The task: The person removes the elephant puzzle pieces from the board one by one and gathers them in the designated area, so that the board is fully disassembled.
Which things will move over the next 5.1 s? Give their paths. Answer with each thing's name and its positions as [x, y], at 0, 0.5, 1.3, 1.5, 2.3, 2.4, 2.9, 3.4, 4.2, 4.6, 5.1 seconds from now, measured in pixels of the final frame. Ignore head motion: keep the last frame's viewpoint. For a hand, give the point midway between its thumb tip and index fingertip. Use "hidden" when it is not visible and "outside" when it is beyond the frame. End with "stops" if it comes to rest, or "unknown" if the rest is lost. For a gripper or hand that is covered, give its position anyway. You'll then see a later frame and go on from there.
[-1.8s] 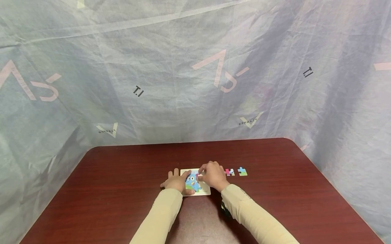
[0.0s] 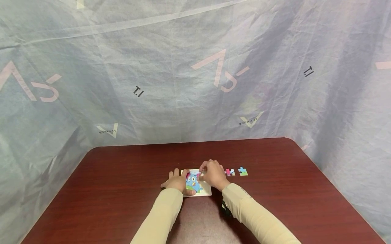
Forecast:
light blue and pink puzzle piece: [195, 174] [196, 173] [197, 172] [198, 170] [213, 173] [215, 173] [219, 179] [220, 183] stops
right hand: [202, 176] [201, 175] [201, 175] [202, 173] [217, 174] [218, 175] [223, 180] [225, 184] [225, 184] [222, 179] [216, 176]

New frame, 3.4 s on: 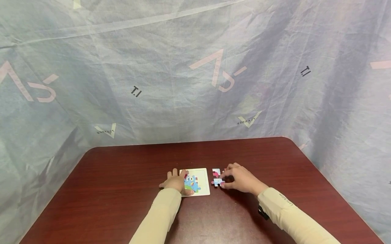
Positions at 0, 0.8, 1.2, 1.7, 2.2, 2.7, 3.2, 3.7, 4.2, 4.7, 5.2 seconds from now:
right hand: [223, 184] [223, 183] [220, 178] [214, 176] [206, 176] [200, 179] [198, 182] [198, 183] [200, 181] stops

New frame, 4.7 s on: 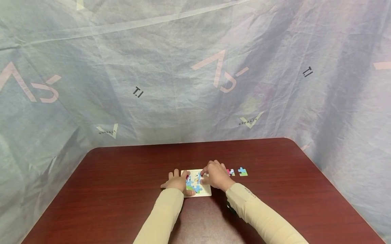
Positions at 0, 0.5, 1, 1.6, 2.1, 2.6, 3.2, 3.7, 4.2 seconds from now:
blue elephant eye puzzle piece: [199, 178] [198, 179] [199, 178] [201, 177] [208, 174] [220, 176] [233, 181] [234, 184] [234, 184]
right hand: [203, 180] [203, 180] [203, 180] [205, 177] [213, 174] [224, 177] [237, 182] stops

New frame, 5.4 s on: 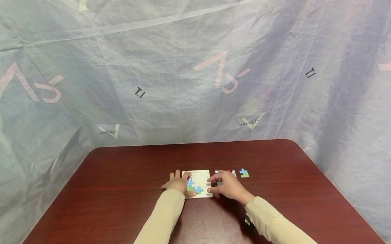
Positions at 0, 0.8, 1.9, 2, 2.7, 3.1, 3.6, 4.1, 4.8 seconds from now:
right hand: [210, 187] [201, 191] [202, 190] [202, 189] [205, 188] stops

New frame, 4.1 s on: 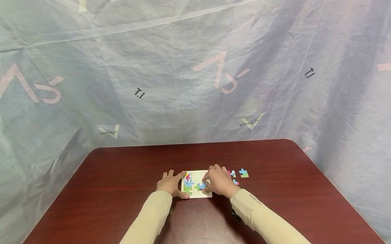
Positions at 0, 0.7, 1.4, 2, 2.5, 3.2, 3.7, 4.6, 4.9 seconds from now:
blue and green puzzle piece: [201, 187] [201, 187] [200, 189] [200, 187] [199, 188] [199, 188] [201, 184] [216, 177] [222, 177]
right hand: [205, 189] [206, 188] [205, 189] [204, 191] [204, 189] [203, 190] [206, 184] [220, 178] [227, 178]

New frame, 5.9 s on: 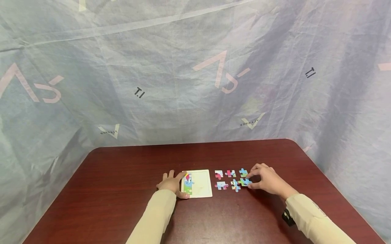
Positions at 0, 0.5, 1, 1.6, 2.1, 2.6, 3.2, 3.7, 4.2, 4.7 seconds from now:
right hand: [249, 183] [250, 184] [251, 185] [248, 180] [239, 177] [228, 176] [213, 176] [202, 179] [196, 180] [192, 179]

